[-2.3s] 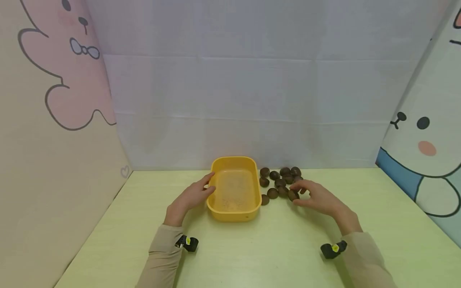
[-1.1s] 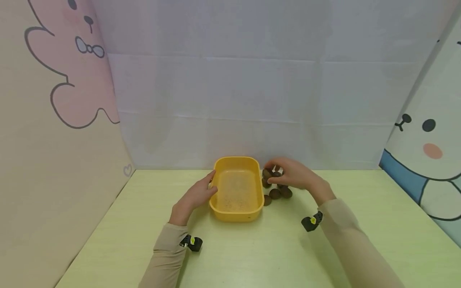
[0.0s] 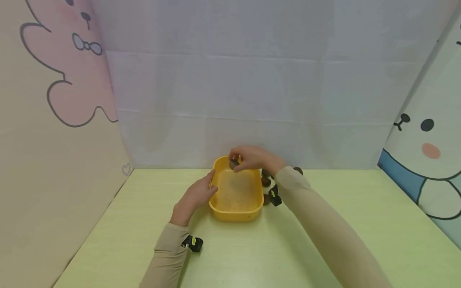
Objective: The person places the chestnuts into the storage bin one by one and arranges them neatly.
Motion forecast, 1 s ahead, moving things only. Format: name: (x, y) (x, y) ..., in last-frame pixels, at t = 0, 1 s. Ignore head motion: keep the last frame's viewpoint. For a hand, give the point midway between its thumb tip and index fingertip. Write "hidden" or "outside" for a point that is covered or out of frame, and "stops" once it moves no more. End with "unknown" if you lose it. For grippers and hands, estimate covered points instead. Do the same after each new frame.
right hand: (231, 166) (223, 173)

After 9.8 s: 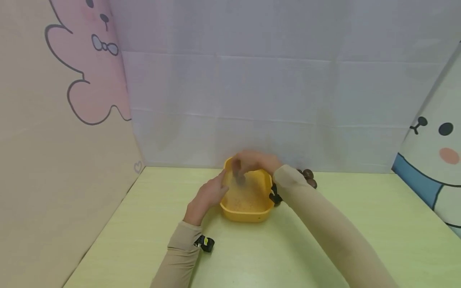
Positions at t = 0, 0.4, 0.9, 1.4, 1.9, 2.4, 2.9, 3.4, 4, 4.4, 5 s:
brown chestnut: (284, 195) (284, 195) (284, 195) (284, 195) (284, 195) (284, 195) (284, 195) (285, 196) (280, 181) (274, 175) (258, 173)
right hand: (236, 174) (243, 169) (255, 169) (266, 171) (275, 178) (281, 187) (282, 195) (283, 196) (280, 182) (272, 177) (256, 176)

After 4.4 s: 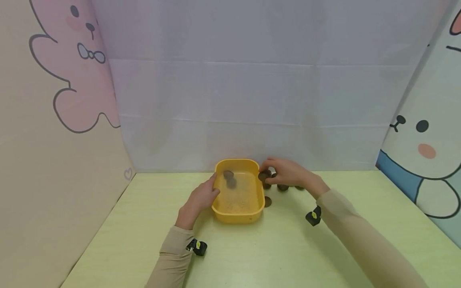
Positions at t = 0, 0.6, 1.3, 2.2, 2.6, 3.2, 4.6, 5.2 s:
brown chestnut: (263, 176) (247, 175) (235, 178) (226, 183) (225, 185) (224, 191) stops
right hand: (261, 178) (246, 177) (231, 181) (223, 189) (223, 190) (232, 183) (260, 187) (265, 192)

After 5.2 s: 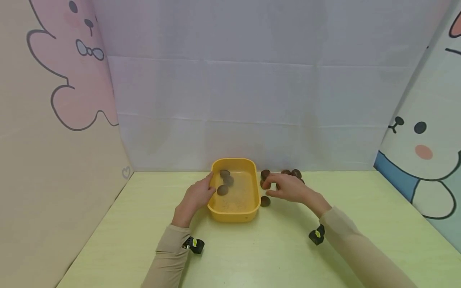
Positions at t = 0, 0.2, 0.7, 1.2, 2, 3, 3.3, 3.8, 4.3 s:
brown chestnut: (265, 202) (265, 202) (264, 201) (265, 200) (257, 178) (231, 177) (227, 181) (222, 192) (222, 197)
right hand: (263, 192) (264, 195) (264, 201) (263, 199) (256, 180) (231, 179) (223, 186) (221, 196) (221, 199)

